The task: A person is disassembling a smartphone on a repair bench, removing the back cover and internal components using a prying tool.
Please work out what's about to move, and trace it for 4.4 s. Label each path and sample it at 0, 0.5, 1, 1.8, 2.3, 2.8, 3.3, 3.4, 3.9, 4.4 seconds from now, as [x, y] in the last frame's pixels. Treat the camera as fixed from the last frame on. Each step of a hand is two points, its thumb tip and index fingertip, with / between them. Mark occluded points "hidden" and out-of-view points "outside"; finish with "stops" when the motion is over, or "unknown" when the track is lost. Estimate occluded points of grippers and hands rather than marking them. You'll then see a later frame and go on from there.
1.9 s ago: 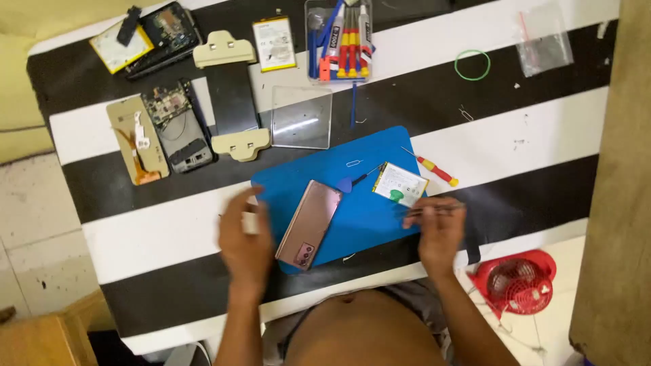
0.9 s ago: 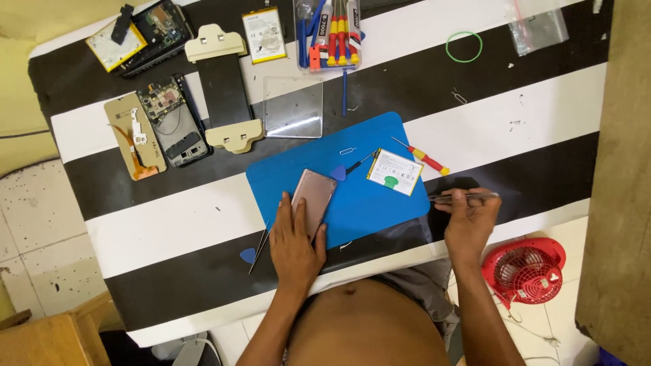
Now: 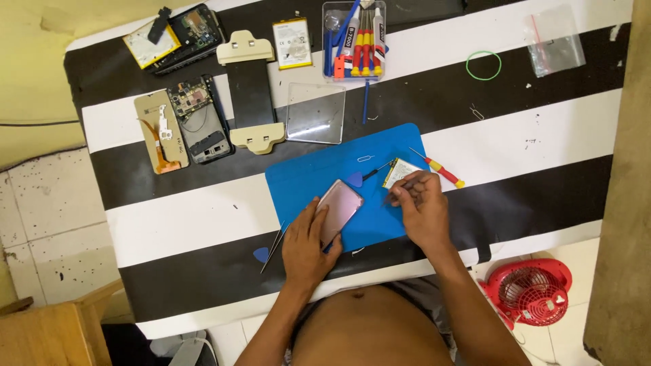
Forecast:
flat metal spudger: [393, 195] [376, 209] stops
blue triangular opening pick: [355, 179] [355, 179] [359, 179] [351, 185] [349, 184] [347, 184] [345, 183] [343, 180] [334, 188] hidden
left hand: [337, 233]/[327, 207] [337, 236]/[329, 208] [337, 237]/[328, 209] [337, 236]/[328, 208] [337, 233]/[328, 209] [336, 233]/[328, 208] [336, 234]/[322, 203] [337, 236]/[321, 204] [337, 245]/[307, 213] [326, 246]/[318, 206]
right hand: [396, 187]/[407, 182] [386, 178]/[385, 173] [358, 178]/[354, 177] [353, 181]/[350, 186] [353, 191]/[356, 194] [354, 190]/[355, 193] [348, 178]/[344, 180] [347, 177]/[341, 177] [341, 180]/[332, 187] [356, 187]/[354, 194]

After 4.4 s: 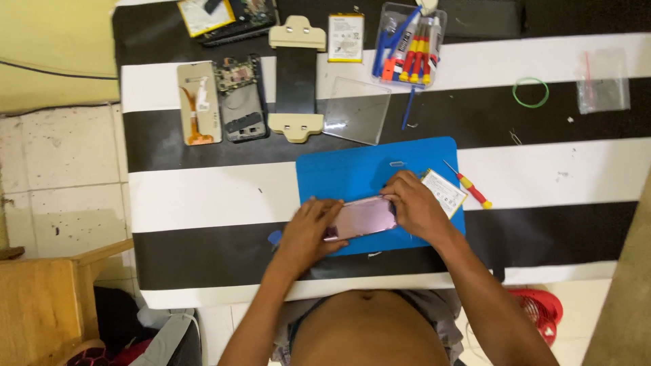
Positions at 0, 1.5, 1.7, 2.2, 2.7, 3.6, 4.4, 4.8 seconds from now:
pink smartphone: [358, 219] [346, 207] stops
left hand: [343, 244]/[343, 203] [332, 187]/[321, 164] stops
right hand: [386, 191]/[383, 198] [332, 164]/[340, 172] [332, 165]/[341, 178] [353, 202]/[362, 214] [369, 224]/[375, 240] [330, 166]/[338, 177] [361, 213]/[365, 226] [369, 229]/[374, 241]

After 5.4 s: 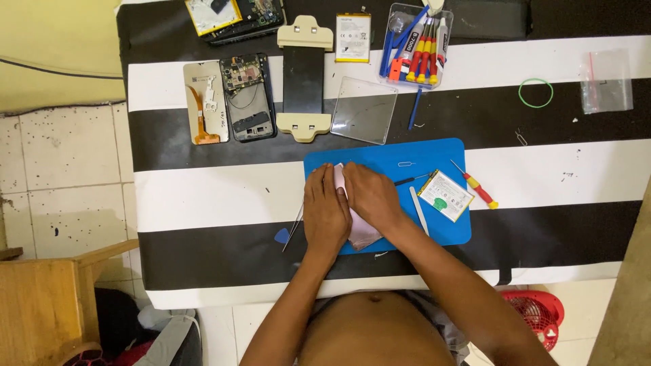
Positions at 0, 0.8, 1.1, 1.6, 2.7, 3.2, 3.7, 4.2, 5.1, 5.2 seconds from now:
right hand: [346, 172]/[353, 187] [371, 214]/[375, 229] [367, 206]/[373, 220] [345, 168]/[351, 180] [352, 175]/[358, 184] [368, 206]/[373, 222] [367, 214]/[375, 229] [346, 176]/[354, 193] [352, 189]/[360, 201] [349, 188]/[357, 199]

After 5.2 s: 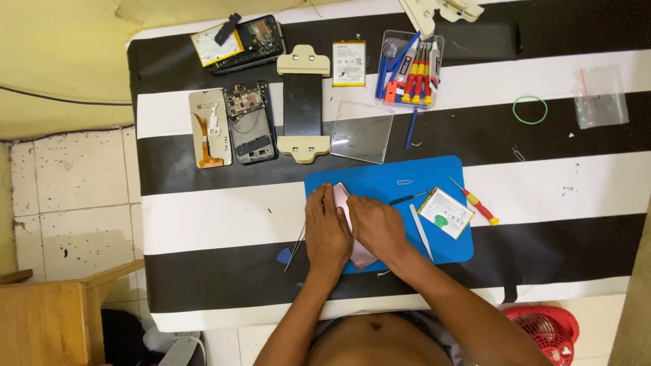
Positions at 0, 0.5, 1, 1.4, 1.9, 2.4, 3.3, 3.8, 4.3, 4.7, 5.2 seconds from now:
right hand: [348, 207]/[357, 217] [339, 183]/[345, 197] [337, 182]/[345, 194] [344, 193]/[352, 204] [378, 244]/[384, 262] [383, 253]/[387, 266] [382, 251]/[384, 261] [379, 239]/[381, 248] [379, 238]/[382, 248] [381, 235]/[382, 247] [383, 242]/[386, 252]

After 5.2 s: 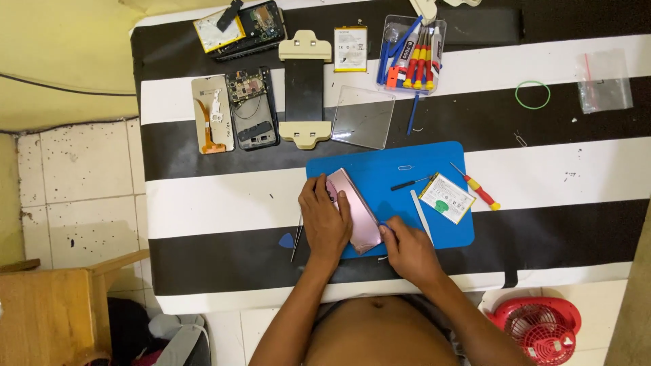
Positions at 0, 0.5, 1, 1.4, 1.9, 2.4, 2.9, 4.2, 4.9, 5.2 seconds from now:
blue triangular opening pick: [382, 226] [388, 235] [377, 223] hidden hidden hidden hidden hidden [362, 191] [361, 187]
right hand: [384, 226]/[387, 237] [388, 237]/[395, 246] [376, 224]/[384, 238] [362, 201]/[371, 215] [343, 168]/[351, 185] [346, 171]/[353, 186] [367, 203]/[374, 215] [369, 204]/[374, 217] [364, 192]/[369, 203] [363, 188]/[367, 198]

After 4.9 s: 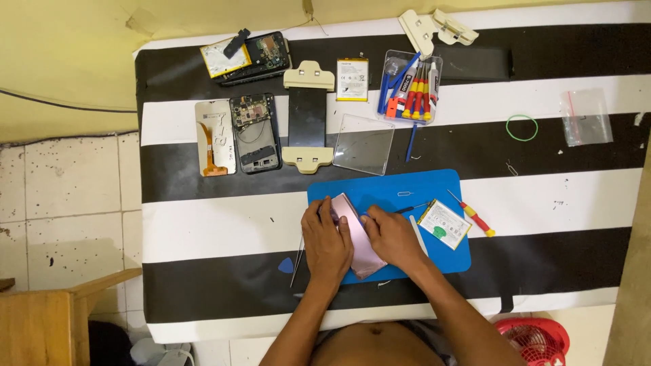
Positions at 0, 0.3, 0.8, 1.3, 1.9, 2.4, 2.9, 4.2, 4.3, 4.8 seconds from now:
blue triangular opening pick: [363, 217] [362, 212] [354, 201] [345, 193] hidden hidden hidden hidden hidden hidden
right hand: [365, 217]/[369, 228] [364, 214]/[368, 223] [356, 201]/[360, 214] [349, 191]/[353, 201] [347, 193]/[353, 206] [349, 196]/[356, 205] [346, 204]/[353, 215] [362, 211]/[365, 221] [363, 214]/[368, 226] [365, 223]/[371, 232]

